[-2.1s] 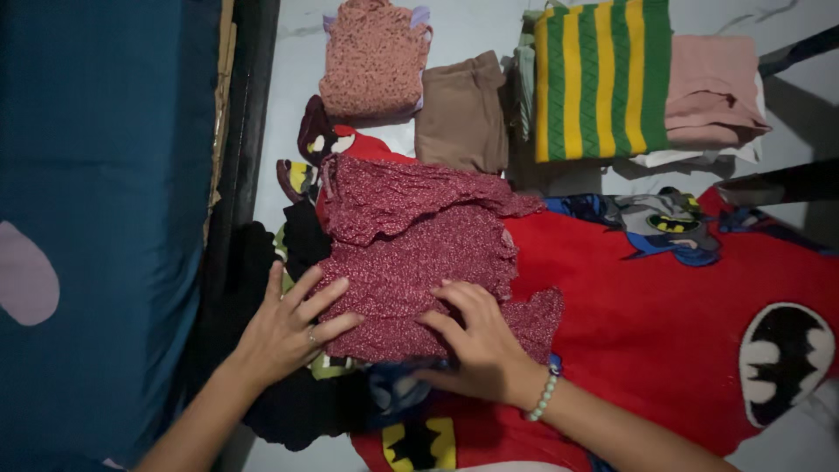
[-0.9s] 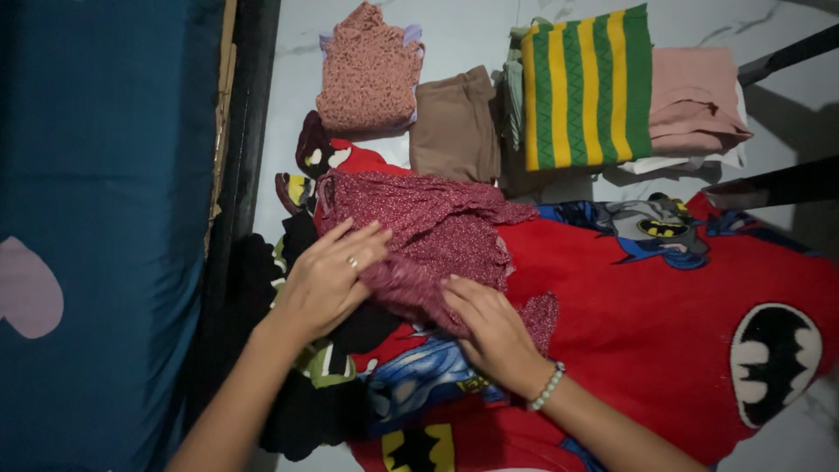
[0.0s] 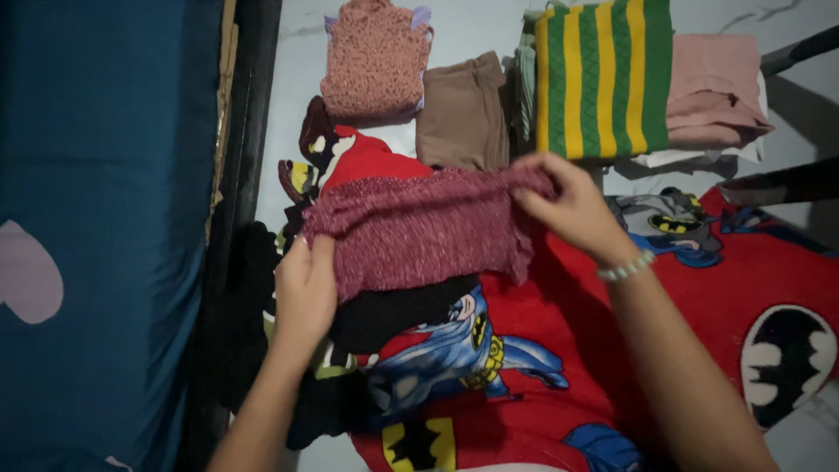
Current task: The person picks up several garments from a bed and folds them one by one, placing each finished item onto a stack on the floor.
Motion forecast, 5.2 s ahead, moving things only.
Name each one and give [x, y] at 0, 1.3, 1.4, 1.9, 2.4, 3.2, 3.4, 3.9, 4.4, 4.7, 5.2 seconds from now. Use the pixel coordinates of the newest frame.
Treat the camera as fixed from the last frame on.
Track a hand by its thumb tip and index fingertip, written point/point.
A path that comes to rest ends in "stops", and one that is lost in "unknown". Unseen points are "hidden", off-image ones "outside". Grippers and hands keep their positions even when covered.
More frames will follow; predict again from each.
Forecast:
maroon speckled top: [422, 233] [400, 296] [385, 310] [374, 319] [371, 330] [350, 340] [349, 343] [331, 368] [399, 308] [402, 282] [401, 283]
left hand: [326, 234]/[335, 227] [328, 357]/[299, 330] [304, 396]/[285, 370] [300, 402]/[295, 382] [298, 394]/[306, 372] [230, 400]/[260, 378] [231, 396]/[263, 369] [275, 395]/[261, 377] [352, 360]/[348, 330] [428, 337]/[392, 299] [432, 326]/[393, 289]
right hand: [520, 195]/[517, 177] [534, 240]/[521, 231] [514, 237]/[505, 225] [425, 283]/[433, 259] [407, 230]/[413, 210] [444, 230]/[446, 214] [468, 233]/[462, 208] [369, 340]/[363, 273] [432, 334]/[411, 335] [431, 321]/[410, 262] [430, 289]/[437, 226]

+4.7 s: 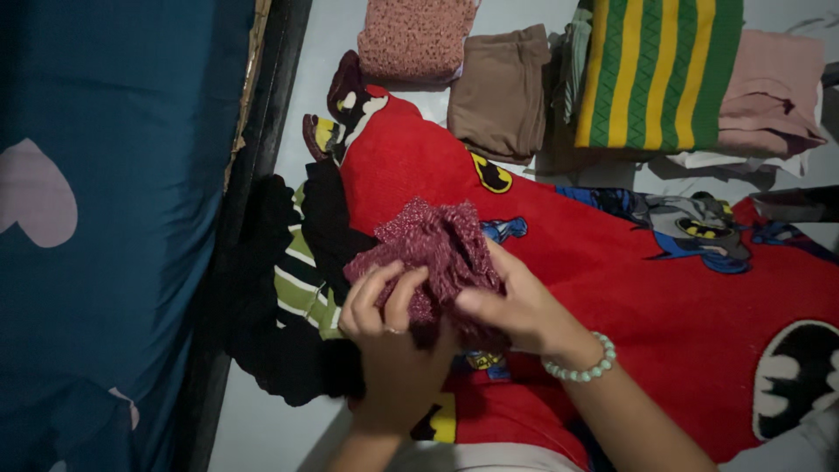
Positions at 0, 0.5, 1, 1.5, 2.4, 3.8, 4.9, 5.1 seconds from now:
maroon speckled top: [430, 256] [425, 258] [411, 243] [407, 272] [508, 221] outside [398, 9] [422, 23]
left hand: [450, 315]/[419, 273] [450, 304]/[415, 263] [424, 286]/[409, 251] [407, 299]/[343, 269] [478, 227]/[382, 162] outside [396, 19]/outside [321, 10]/outside
right hand: [461, 299]/[439, 236] [455, 267]/[469, 202] [421, 288]/[401, 246] [436, 270]/[434, 234] [535, 251]/[532, 211] outside [409, 40]/outside [368, 100]/[363, 59]

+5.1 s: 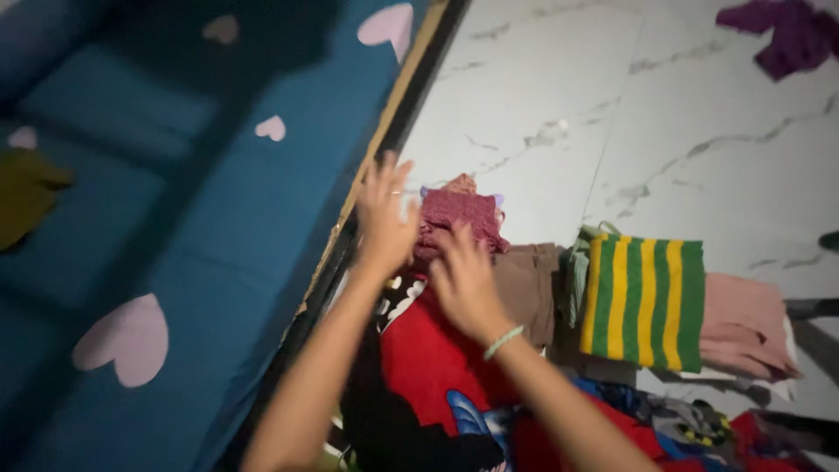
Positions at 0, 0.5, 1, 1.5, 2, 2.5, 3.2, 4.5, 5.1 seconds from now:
olive green top: [26, 194] [26, 194] [26, 194] [102, 178] [522, 306] outside outside [631, 457] [612, 471]
left hand: [415, 200]/[408, 163] [156, 216]/[126, 200] [84, 165]/[47, 149] [174, 217]/[177, 207] [548, 312]/[542, 291] [787, 429]/[787, 386] [628, 271]/[656, 261] [575, 450]/[584, 417] [555, 390]/[547, 395]
right hand: [435, 267]/[437, 237] [428, 316]/[420, 300] [457, 312]/[444, 305] [429, 305]/[420, 292] [546, 325]/[558, 270] outside outside outside outside

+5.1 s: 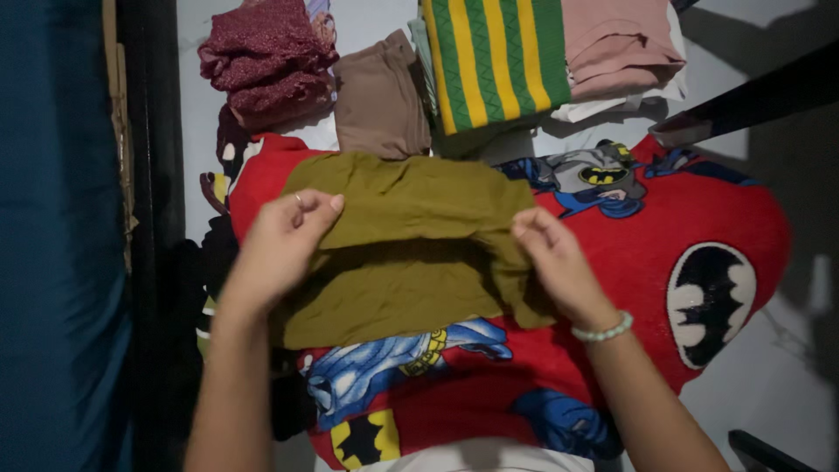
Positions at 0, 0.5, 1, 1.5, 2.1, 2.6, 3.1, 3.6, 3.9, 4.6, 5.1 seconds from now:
olive green top: [413, 249] [419, 246] [423, 242] [415, 266] [415, 250] [429, 260] [441, 244] [475, 212] [503, 165] [513, 104] [540, 74]
left hand: [337, 203]/[344, 213] [327, 231]/[331, 204] [316, 174]/[328, 184] [367, 329]/[370, 321] [392, 160]/[378, 150] [445, 172]/[438, 151] [399, 227]/[411, 207] [353, 113]/[345, 90] [339, 55]/[335, 32] outside outside
right hand: [517, 227]/[512, 229] [543, 230]/[538, 211] [554, 207]/[544, 220] [508, 315]/[501, 310] [446, 176]/[441, 150] [445, 174]/[443, 165] [534, 224]/[536, 188] [666, 136]/[675, 106] [726, 92]/[753, 50] [768, 204]/[752, 171] outside

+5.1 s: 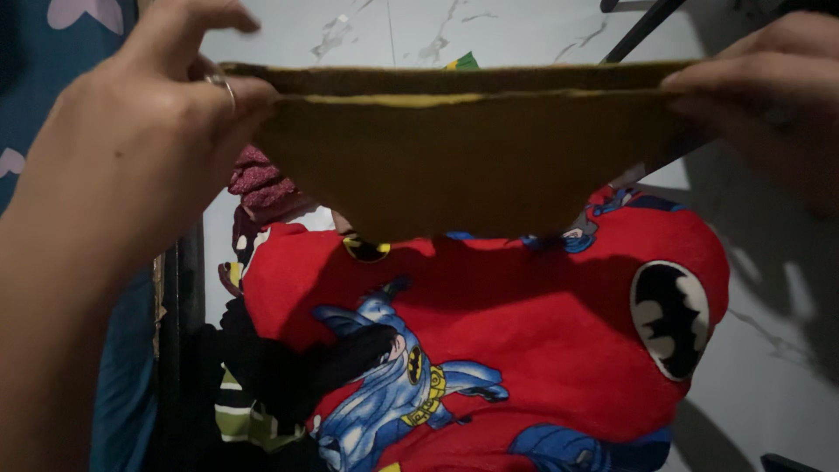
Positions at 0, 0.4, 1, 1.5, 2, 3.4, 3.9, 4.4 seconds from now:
olive green top: [452, 151] [448, 134] [447, 133] [446, 208] [458, 206] [447, 292] [463, 256] [435, 205]
left hand: [260, 113]/[258, 92] [248, 108]/[242, 103] [240, 116]/[223, 100] [284, 253]/[296, 226] [288, 241]/[288, 218] [339, 398]/[341, 381] [285, 248]/[262, 231] [205, 222]/[176, 207]
right hand: [679, 108]/[666, 92] [670, 79]/[663, 50] [668, 84]/[668, 62] [648, 173]/[656, 147] [647, 175]/[650, 152] [588, 359]/[582, 338] [646, 219]/[651, 230] [671, 173]/[682, 158]

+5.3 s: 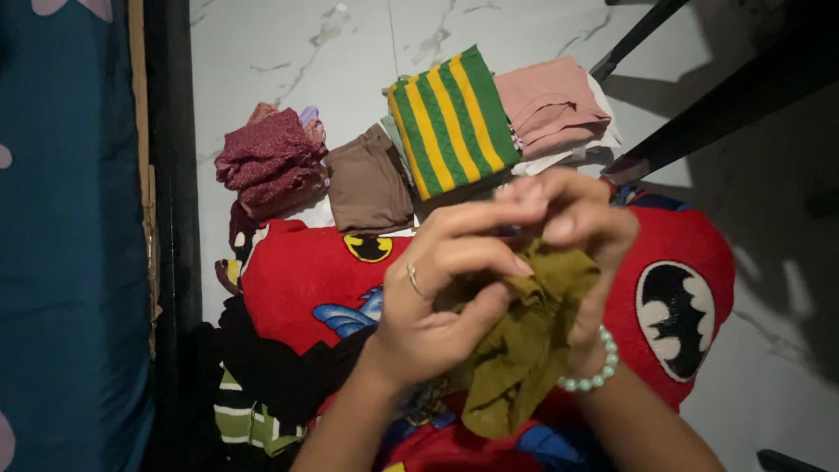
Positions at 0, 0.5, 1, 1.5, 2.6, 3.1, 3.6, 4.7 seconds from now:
olive green top: [524, 328] [511, 317] [467, 253] [472, 229] [460, 259] [511, 263] [517, 222] [365, 311]
left hand: [510, 280]/[509, 266] [494, 294]/[487, 273] [446, 241]/[431, 231] [394, 203]/[387, 192] [467, 280]/[426, 241] [435, 296]/[426, 280] [320, 286]/[314, 276] [274, 279]/[272, 298]
right hand: [549, 280]/[561, 231] [485, 281]/[508, 173] [500, 282]/[493, 225] [578, 218]/[565, 191] [462, 253]/[456, 208] [533, 243]/[521, 200] [650, 186]/[664, 149] [463, 211]/[465, 216]

